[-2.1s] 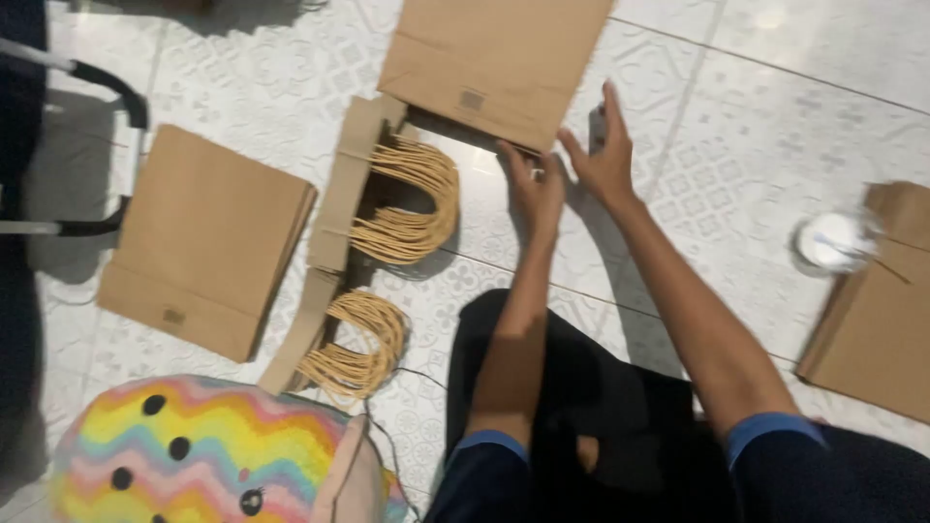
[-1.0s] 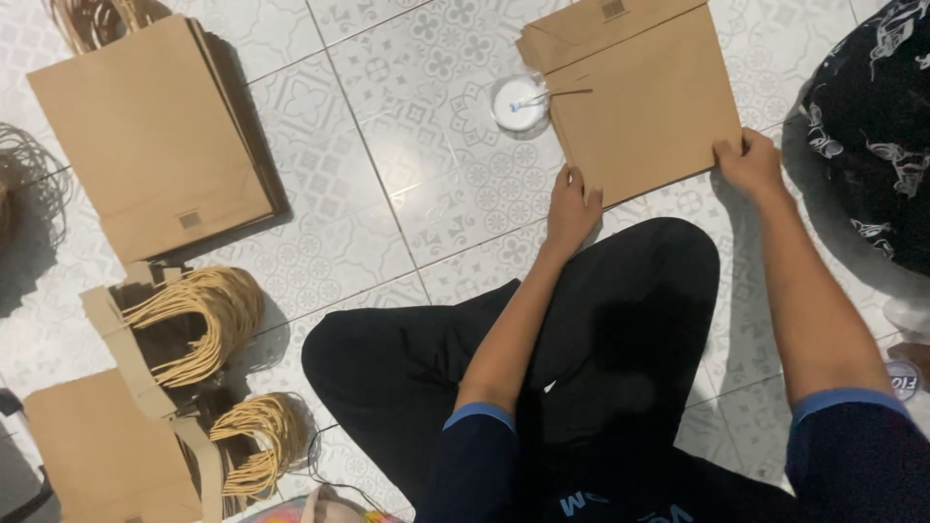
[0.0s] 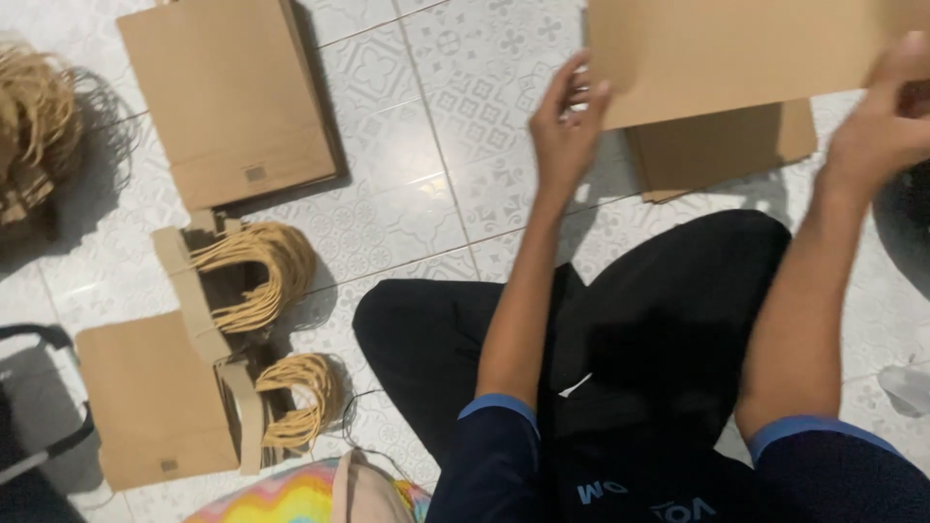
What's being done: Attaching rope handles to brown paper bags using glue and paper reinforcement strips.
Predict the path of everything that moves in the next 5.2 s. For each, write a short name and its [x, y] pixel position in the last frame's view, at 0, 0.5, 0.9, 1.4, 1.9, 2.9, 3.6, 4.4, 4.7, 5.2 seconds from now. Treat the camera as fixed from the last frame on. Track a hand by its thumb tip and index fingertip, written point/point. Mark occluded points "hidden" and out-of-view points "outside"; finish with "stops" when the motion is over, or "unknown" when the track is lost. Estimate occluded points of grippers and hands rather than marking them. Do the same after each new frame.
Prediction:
brown paper bag: [741, 44] [476, 107] [462, 113] [454, 119] stops
rope handle with paper strip: hidden hidden hidden hidden hidden [399, 139] [467, 115] [439, 164] [477, 179] [491, 161]
rope handle with paper strip: hidden hidden hidden hidden hidden [397, 136] [466, 111] stops
thin glue brush with blue tip: [623, 101] [623, 101] [623, 101] [623, 101] [623, 101] [623, 101] [623, 101] [623, 101] [623, 101] [603, 96]
left hand: [606, 93]/[586, 54] [436, 200]/[413, 175] [435, 213]/[406, 190] [234, 288]/[200, 279] [197, 313]/[173, 306] [389, 170]/[377, 146] [465, 173]/[457, 165] [431, 159]/[440, 152] [462, 184]/[483, 189] [472, 168]/[480, 167]
right hand: [910, 43]/[891, 63] [553, 185]/[566, 159] [536, 196]/[558, 163] [422, 280]/[420, 266] [300, 295]/[300, 286] [454, 175]/[451, 158] [500, 163]/[504, 148] [504, 190]/[502, 165] [637, 122]/[629, 100] [614, 93]/[616, 96]

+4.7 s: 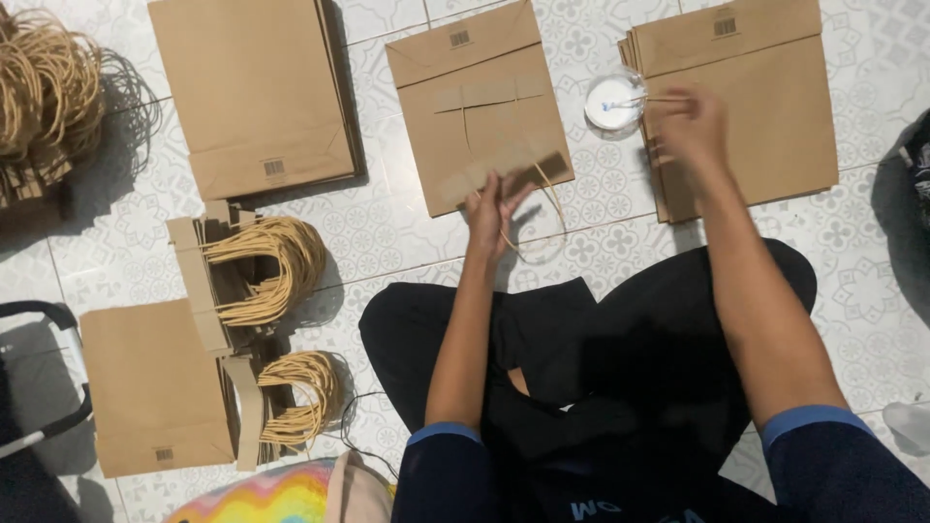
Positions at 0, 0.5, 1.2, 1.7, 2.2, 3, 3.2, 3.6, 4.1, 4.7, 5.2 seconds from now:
rope handle with paper strip: [506, 171] [517, 155] [513, 135] [512, 127] [516, 123] [530, 124] stops
thin glue brush with blue tip: [647, 100] [637, 92] [642, 81] [644, 81] [671, 63] [556, 98] [555, 99] [591, 83] [591, 83] [538, 107] [539, 109]
left hand: [491, 175]/[510, 182] [498, 160]/[505, 161] [486, 150]/[495, 144] [485, 146]/[501, 142] [488, 146]/[504, 138] [500, 148]/[515, 145] [499, 149]/[512, 145] [496, 149]/[511, 147] [498, 151]/[511, 143] [512, 150]/[529, 143] [512, 150]/[527, 144]
right hand: [674, 116]/[666, 94] [647, 87]/[649, 91] [655, 70]/[657, 74] [658, 72]/[672, 66] [693, 51]/[708, 40] [574, 88]/[588, 76] [572, 90]/[586, 78] [607, 70]/[627, 57] [606, 71]/[621, 61] [551, 101]/[565, 87] [550, 102]/[563, 89]

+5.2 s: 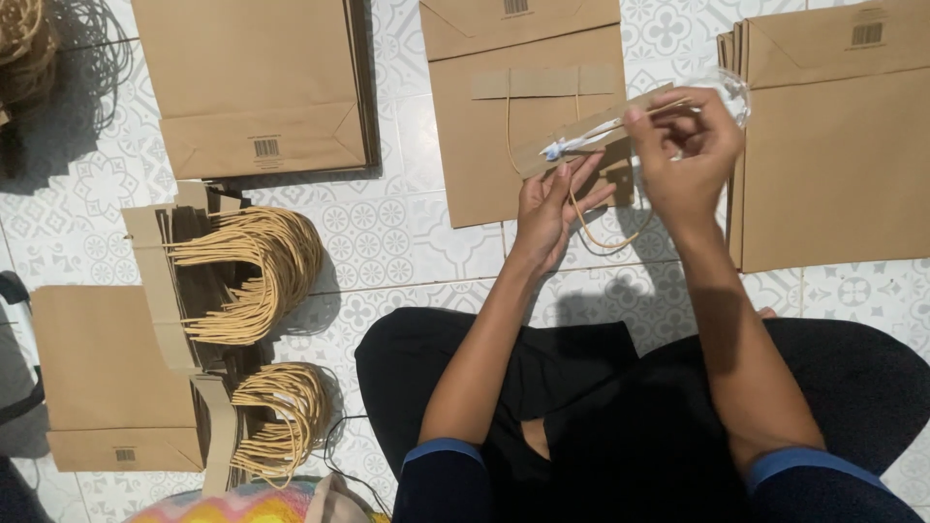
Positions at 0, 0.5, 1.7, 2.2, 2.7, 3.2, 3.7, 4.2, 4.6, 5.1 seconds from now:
thin glue brush with blue tip: [618, 126] [668, 104] [633, 120] [658, 107] [728, 80] [707, 93] [712, 92] [698, 93] [711, 88] [705, 88]
left hand: [566, 166]/[585, 154] [562, 164]/[583, 150] [559, 168]/[580, 155] [553, 168]/[562, 143] [550, 167]/[559, 142] [557, 167]/[566, 139] [555, 168]/[563, 140] stops
right hand: [633, 115]/[656, 101] [700, 87]/[728, 75] [656, 108]/[680, 93] [679, 93]/[710, 80] [757, 66]/[791, 64] [714, 81]/[735, 84] [735, 75]/[762, 76] [721, 75]/[743, 74] [739, 70]/[765, 73] [725, 70]/[749, 73]

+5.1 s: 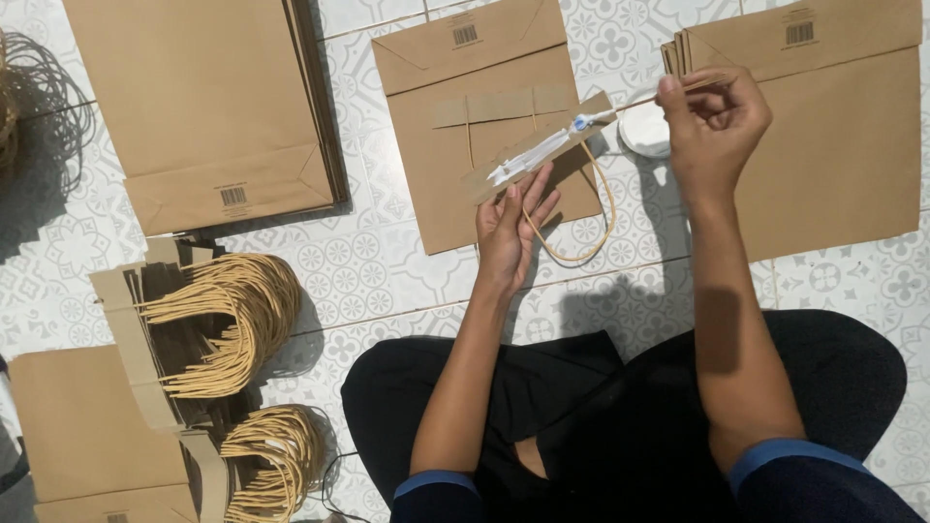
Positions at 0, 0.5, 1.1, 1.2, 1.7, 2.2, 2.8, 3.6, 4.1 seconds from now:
thin glue brush with blue tip: [650, 100] [670, 90] [631, 113] [606, 126] [599, 125] [572, 143] [588, 133] [569, 145] [578, 139]
right hand: [665, 82]/[688, 84] [697, 74]/[721, 75] [656, 90]/[675, 89] [618, 114]/[635, 108] [609, 115]/[627, 110] [585, 121]/[608, 126] [596, 113]/[618, 121] [578, 125]/[600, 130] [598, 122]/[617, 123]

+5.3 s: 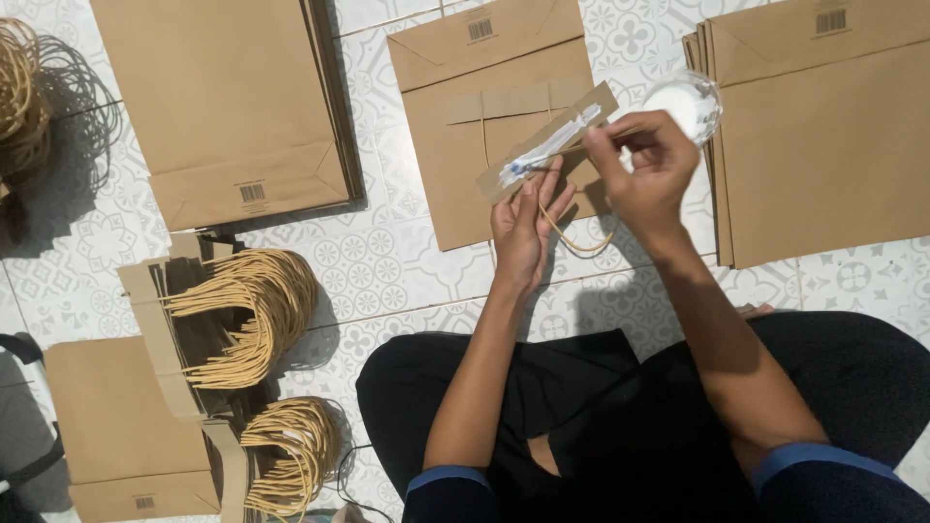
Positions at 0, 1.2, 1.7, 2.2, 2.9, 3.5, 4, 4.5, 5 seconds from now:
rope handle with paper strip: [549, 147] [552, 147] [547, 147] [547, 148] [548, 149] [552, 149] [539, 147] [521, 136] [596, 93]
thin glue brush with blue tip: [581, 145] [650, 104] [650, 103] [648, 104] [670, 91] [663, 102] [742, 83] [713, 110] [713, 110]
left hand: [532, 183]/[539, 161] [529, 188]/[538, 162] [524, 188]/[533, 161] [525, 189]/[535, 162] [527, 190]/[537, 163] [527, 192]/[537, 165] [515, 189]/[526, 164] [485, 180]/[485, 183] [497, 221]/[463, 170]
right hand: [582, 128]/[607, 131] [667, 88]/[687, 91] [668, 88]/[690, 91] [667, 88]/[690, 86] [684, 79]/[706, 80] [681, 86]/[700, 87] [766, 64]/[787, 64] [620, 126]/[613, 127] [582, 155]/[567, 155]

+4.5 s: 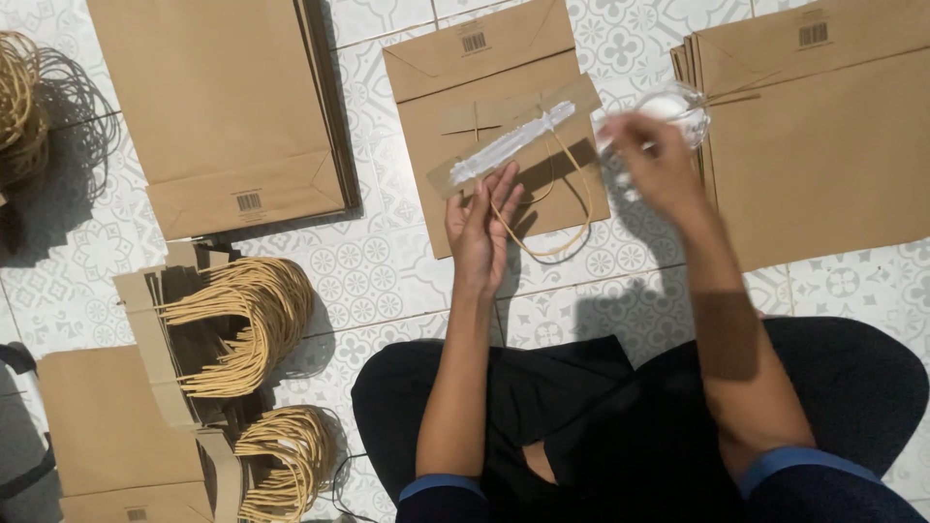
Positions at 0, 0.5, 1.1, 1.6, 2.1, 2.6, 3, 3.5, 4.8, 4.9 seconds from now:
brown paper bag: [496, 128] [496, 128] [501, 132] [525, 91] [516, 95] [509, 94] [500, 95] [495, 110] [501, 124] [501, 123]
rope handle with paper strip: [514, 142] [586, 99] [588, 108] [584, 111] [561, 140] [523, 232] [529, 199] [536, 209] [542, 225] [541, 225]
left hand: [479, 185]/[480, 189] [493, 226]/[459, 177] [482, 247]/[463, 195] [525, 187]/[522, 155] [482, 195]/[496, 169] [468, 180]/[469, 168] [466, 186]/[467, 178] [483, 197]/[482, 193] stops
right hand: [611, 131]/[604, 132] [574, 160]/[560, 160] [566, 160]/[557, 156] [565, 170]/[555, 163] [562, 209]/[557, 202] [531, 282]/[527, 276] [527, 235]/[526, 234] [505, 233]/[502, 230] [578, 214]/[585, 215] [581, 215]/[584, 215]

